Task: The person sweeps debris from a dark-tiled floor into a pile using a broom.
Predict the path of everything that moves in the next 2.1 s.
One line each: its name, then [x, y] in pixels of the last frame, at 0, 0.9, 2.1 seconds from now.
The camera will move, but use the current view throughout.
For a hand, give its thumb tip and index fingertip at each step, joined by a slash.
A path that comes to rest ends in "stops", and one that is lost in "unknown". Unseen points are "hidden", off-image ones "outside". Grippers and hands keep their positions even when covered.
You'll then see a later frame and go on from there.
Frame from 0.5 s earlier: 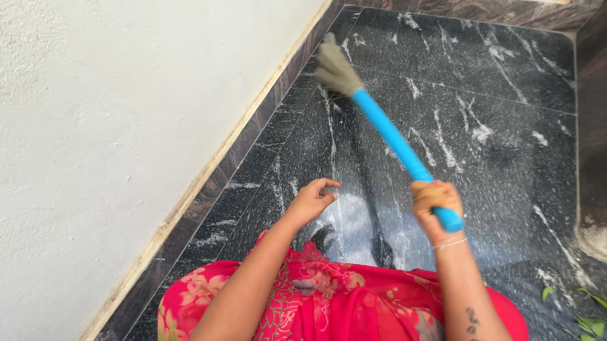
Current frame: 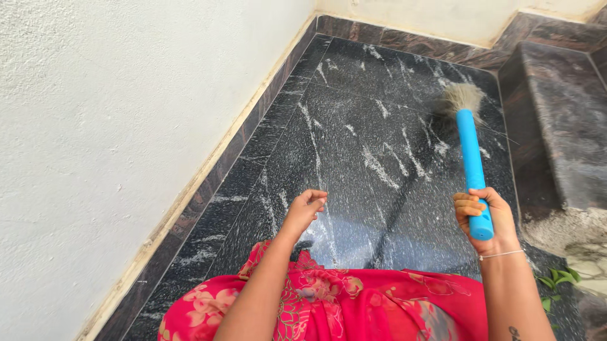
grass broom with blue handle: [471, 159] [301, 131] [295, 144]
left hand: [323, 200]/[326, 196] [302, 172]/[317, 176] [304, 178]/[305, 168]
right hand: [475, 190]/[479, 198] [311, 161]/[314, 170] [303, 186]/[303, 192]

